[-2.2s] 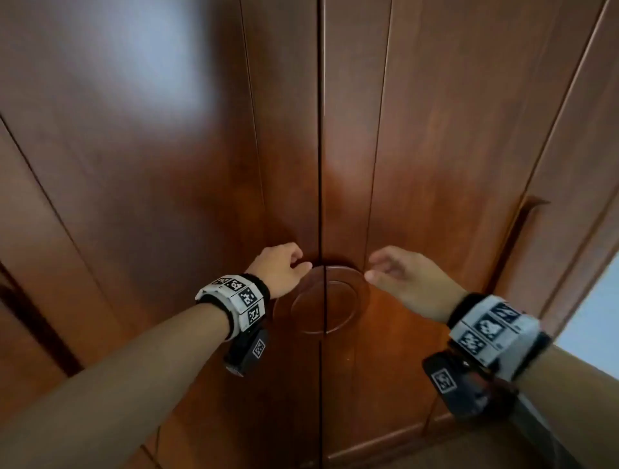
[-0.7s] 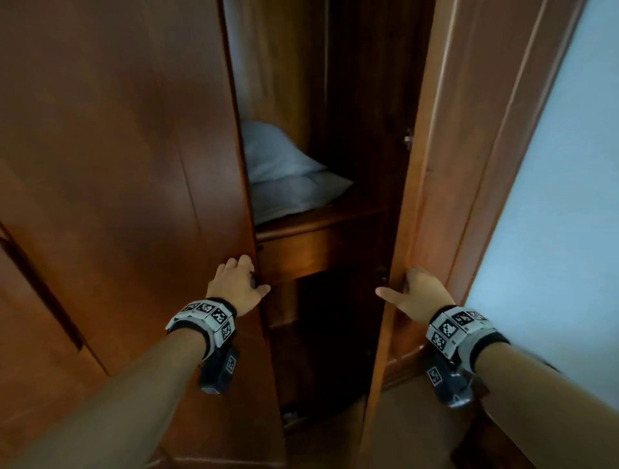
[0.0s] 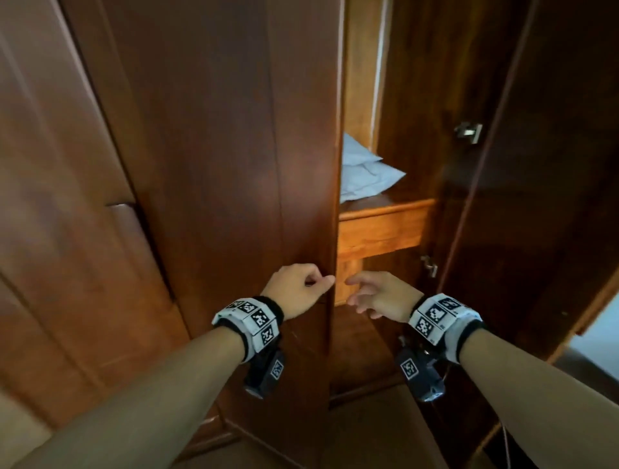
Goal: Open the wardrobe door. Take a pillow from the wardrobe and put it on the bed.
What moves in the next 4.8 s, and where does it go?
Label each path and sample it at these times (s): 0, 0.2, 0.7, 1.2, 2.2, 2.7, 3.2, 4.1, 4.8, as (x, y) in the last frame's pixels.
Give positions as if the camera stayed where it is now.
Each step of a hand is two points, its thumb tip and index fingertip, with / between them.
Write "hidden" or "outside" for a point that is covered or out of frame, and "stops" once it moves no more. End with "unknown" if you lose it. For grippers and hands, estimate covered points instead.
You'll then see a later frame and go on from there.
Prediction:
brown wooden wardrobe door: (242, 213) (229, 230) (124, 270) outside outside hidden hidden hidden hidden
grey pillow: (356, 152) (356, 152) (356, 152) (356, 152) (356, 152) (282, 139) (285, 147) (294, 142) (401, 230)
left hand: (333, 276)/(319, 293) (279, 272)/(271, 301) (104, 312)/(126, 318) (255, 269)/(234, 296) (258, 190)/(249, 193) (262, 157)/(245, 145) (265, 168)/(244, 148) (262, 149)/(257, 148) (364, 230)/(360, 230)
right hand: (356, 301)/(346, 292) (318, 341)/(311, 354) (181, 398)/(187, 393) (236, 326)/(230, 321) (296, 196)/(290, 193) (294, 147)/(305, 129) (301, 160)/(317, 139) (327, 141)/(325, 144) (448, 237)/(450, 234)

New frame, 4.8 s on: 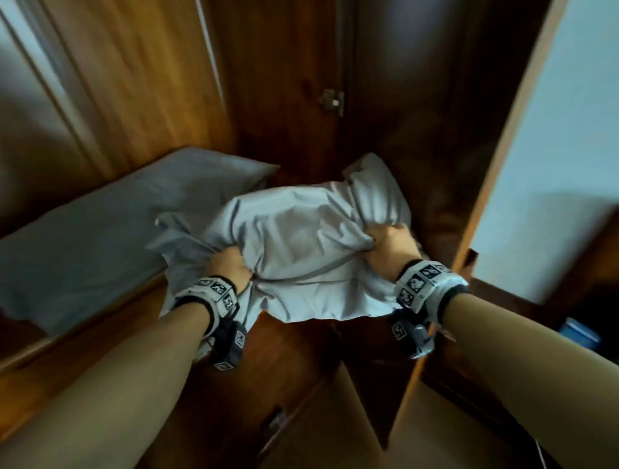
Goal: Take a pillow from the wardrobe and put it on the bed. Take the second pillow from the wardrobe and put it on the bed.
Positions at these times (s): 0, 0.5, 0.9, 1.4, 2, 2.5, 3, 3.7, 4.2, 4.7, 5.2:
grey pillow: (300, 247) (410, 301) outside outside outside outside outside outside outside outside outside
left hand: (253, 268)/(248, 267) (341, 323)/(335, 327) (498, 368)/(481, 360) outside outside outside outside outside outside outside outside
right hand: (358, 250)/(357, 242) (474, 306)/(453, 292) outside outside outside outside outside outside outside outside outside

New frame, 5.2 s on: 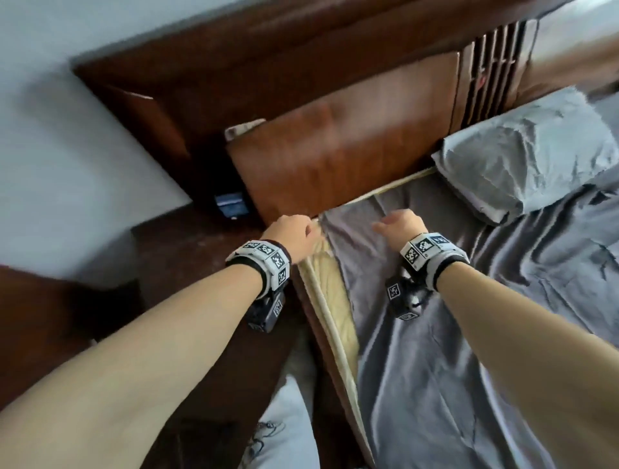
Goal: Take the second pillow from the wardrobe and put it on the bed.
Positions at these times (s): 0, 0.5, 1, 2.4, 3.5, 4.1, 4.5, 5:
grey pillow: hidden hidden hidden hidden hidden outside outside (398, 281)
left hand: (316, 232)/(308, 242) outside outside unknown
right hand: (372, 225)/(380, 229) outside/(64, 454) unknown

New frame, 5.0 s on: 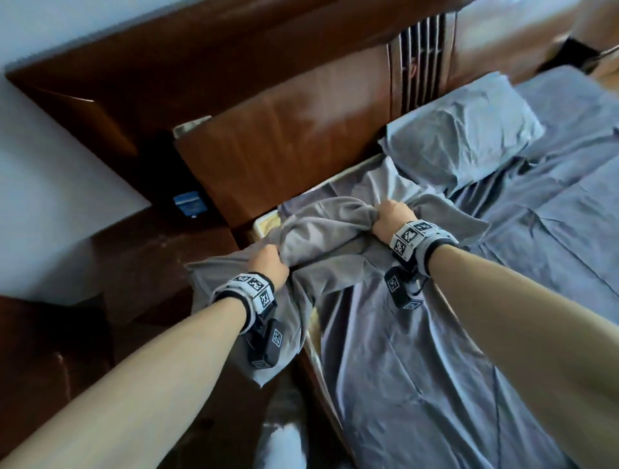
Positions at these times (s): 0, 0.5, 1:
grey pillow: (329, 247) (335, 179) (339, 192)
left hand: (281, 266)/(278, 262) (318, 223)/(314, 214) (312, 236)/(308, 225)
right hand: (379, 221)/(384, 217) (377, 203)/(390, 184) (354, 217)/(367, 207)

